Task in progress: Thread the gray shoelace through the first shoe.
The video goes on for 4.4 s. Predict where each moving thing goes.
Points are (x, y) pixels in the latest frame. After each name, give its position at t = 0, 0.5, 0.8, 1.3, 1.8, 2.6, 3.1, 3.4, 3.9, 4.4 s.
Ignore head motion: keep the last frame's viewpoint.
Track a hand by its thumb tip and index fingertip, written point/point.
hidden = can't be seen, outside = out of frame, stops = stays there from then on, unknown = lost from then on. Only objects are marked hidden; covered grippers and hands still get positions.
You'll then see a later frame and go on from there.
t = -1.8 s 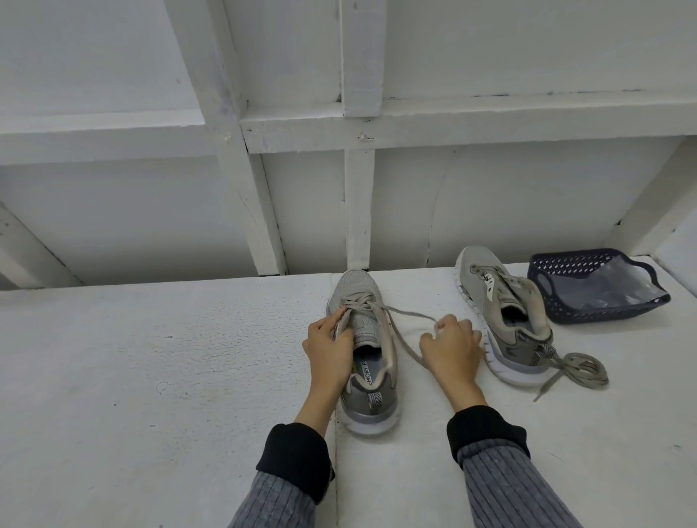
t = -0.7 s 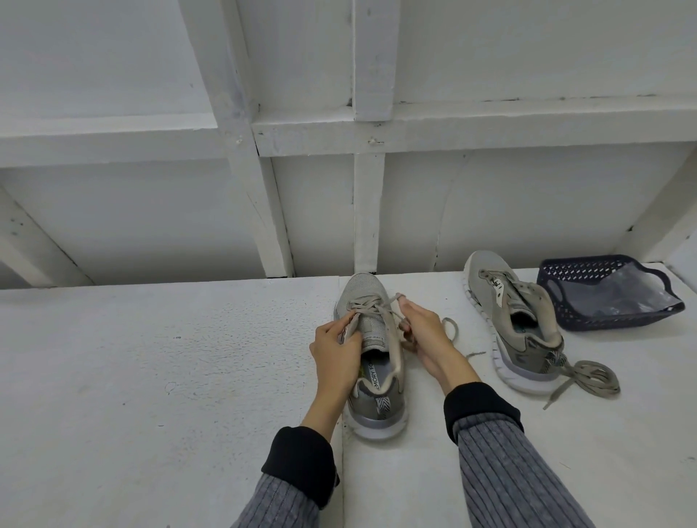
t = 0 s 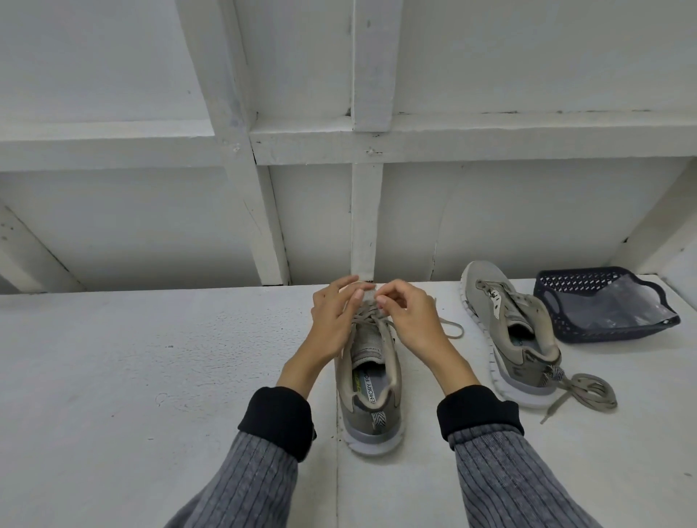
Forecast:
gray shoelace: (376, 305) (385, 312) (361, 305) (377, 310) (366, 316) (352, 323) (348, 322) (346, 323) (353, 323) (360, 320)
left hand: (361, 287)/(376, 286) (280, 262)/(291, 276) (351, 284)/(351, 305) (342, 307)/(347, 312) (353, 314)/(355, 319) (332, 333)/(347, 330) (333, 334)/(347, 341) (335, 320)/(348, 327) (289, 330)/(295, 339) (333, 321)/(337, 329)
right hand: (379, 295)/(373, 297) (428, 322)/(424, 320) (369, 285)/(366, 278) (405, 294)/(400, 294) (372, 314)/(369, 320) (356, 317)/(357, 322) (353, 324)/(354, 329) (347, 321)/(347, 325) (378, 333)/(389, 331) (380, 331)/(390, 333)

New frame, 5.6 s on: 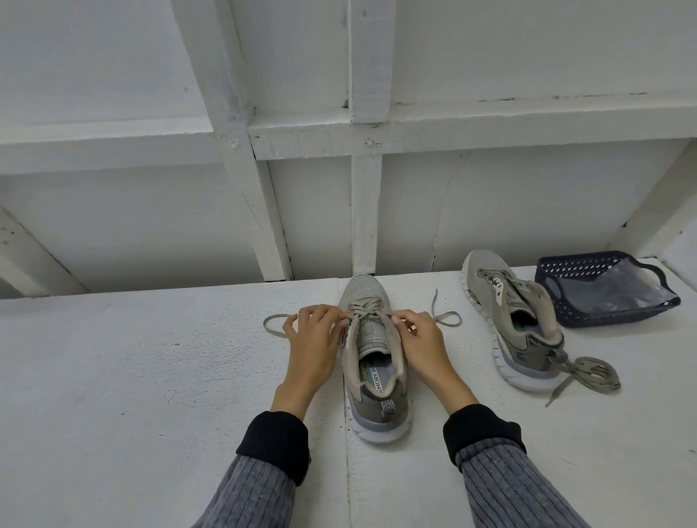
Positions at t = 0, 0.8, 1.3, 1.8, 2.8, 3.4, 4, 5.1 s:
gray shoelace: (368, 309) (370, 308) (372, 307) (364, 312) (372, 306) (375, 308) (383, 312) (403, 323)
left hand: (342, 315)/(352, 318) (342, 278)/(358, 282) (365, 303)/(364, 298) (308, 290)/(313, 285) (338, 298)/(346, 297) (367, 308)/(370, 302) (381, 313)/(379, 313) (362, 319)/(356, 322)
right hand: (395, 316)/(386, 317) (409, 307)/(406, 305) (374, 297)/(386, 286) (382, 297)/(384, 318) (403, 304)/(403, 301) (379, 317)/(384, 314) (397, 316)/(390, 320) (456, 317)/(452, 320)

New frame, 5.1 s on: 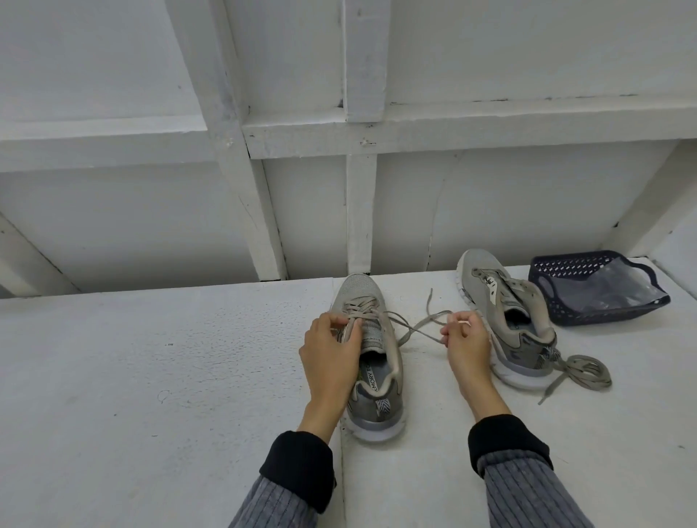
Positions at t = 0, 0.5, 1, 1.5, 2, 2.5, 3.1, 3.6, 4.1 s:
gray shoelace: (397, 322) (387, 315) (376, 311) (400, 323) (374, 311) (400, 332) (397, 332) (357, 309) (353, 311)
left hand: (357, 318)/(350, 321) (357, 320)/(355, 313) (356, 320)/(349, 313) (358, 320)/(354, 315) (354, 320)/(353, 308) (353, 319)/(353, 309) (354, 317)/(351, 321) (338, 322)/(346, 324) (338, 325)/(346, 328)
right hand: (450, 316)/(446, 319) (414, 317)/(408, 322) (390, 319)/(385, 314) (444, 338)/(441, 340) (400, 324)/(399, 332) (430, 316)/(424, 319) (432, 298)/(428, 298) (361, 309)/(359, 313) (352, 317)/(354, 316)

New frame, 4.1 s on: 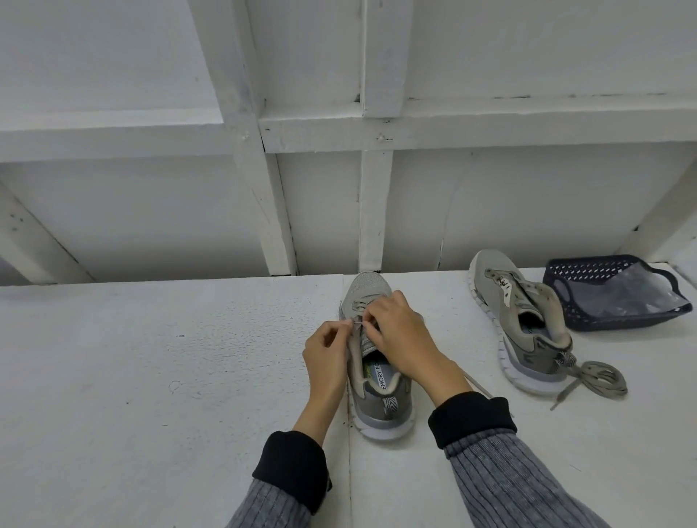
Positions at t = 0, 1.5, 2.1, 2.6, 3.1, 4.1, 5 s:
gray shoelace: (364, 309) (375, 309) (376, 309) (372, 307) (376, 311) (380, 311) (375, 304)
left hand: (348, 322)/(356, 326) (348, 317)/(349, 324) (357, 323)/(363, 316) (347, 318)/(351, 299) (340, 323)/(350, 334) (368, 310)/(369, 300) (320, 300)/(322, 301)
right hand: (363, 315)/(365, 314) (391, 325)/(402, 331) (392, 324)/(403, 331) (403, 310)/(399, 310) (415, 324)/(408, 331) (409, 300)/(403, 300) (426, 296)/(424, 297)

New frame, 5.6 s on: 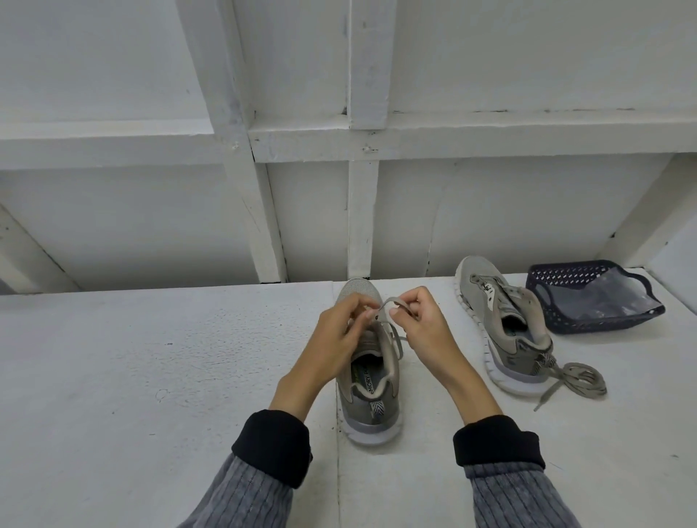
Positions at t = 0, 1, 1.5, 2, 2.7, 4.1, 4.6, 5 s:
gray sneaker: (366, 361) (366, 361) (368, 361) (426, 360) (409, 357) stops
gray shoelace: (383, 309) (370, 312) (369, 316) (422, 313) (404, 309) (422, 332) (409, 320) (410, 320)
left hand: (373, 309)/(380, 304) (351, 307)/(359, 300) (360, 321)/(364, 311) (430, 320)/(432, 314) (408, 315)/(410, 313) (391, 327)/(384, 319) stops
right hand: (390, 305)/(394, 307) (394, 308)/(392, 309) (380, 329)/(382, 336) (447, 330)/(438, 326) (425, 325)/(421, 316) (455, 360)/(450, 361) (433, 339)/(429, 345) (426, 331)/(424, 337)

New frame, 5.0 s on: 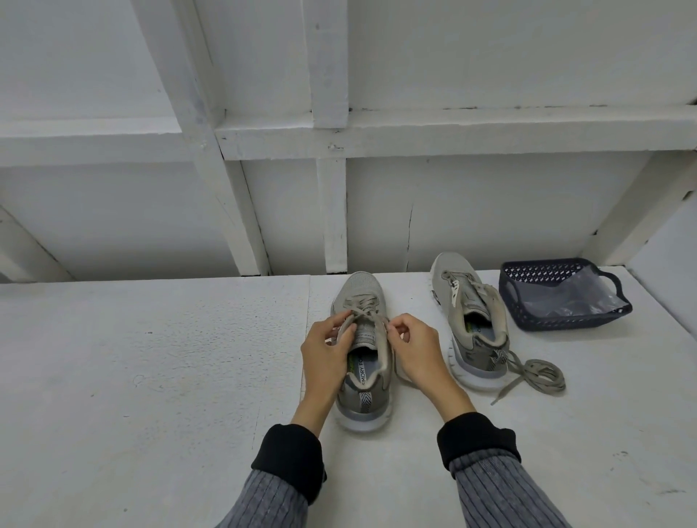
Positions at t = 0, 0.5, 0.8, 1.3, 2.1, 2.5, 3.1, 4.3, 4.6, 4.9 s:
gray sneaker: (363, 352) (362, 352) (363, 352) (361, 351) (344, 349) (330, 347) stops
gray shoelace: (372, 315) (375, 315) (376, 318) (391, 331) (370, 316) (350, 310) (343, 315) (326, 305) stops
left hand: (351, 323)/(349, 309) (349, 323)/(351, 311) (353, 325)/(355, 317) (351, 322)/(352, 318) (331, 316)/(331, 316) (324, 284)/(341, 277) (310, 313)/(317, 306) (308, 322)/(312, 322) (309, 323)/(315, 319) (313, 323)/(317, 317)
right hand: (388, 326)/(385, 331) (392, 322)/(384, 310) (397, 331)/(391, 339) (415, 333)/(421, 331) (374, 277)/(372, 276) (344, 272)/(340, 274) (376, 298)/(372, 281) (324, 314)/(326, 312) stops

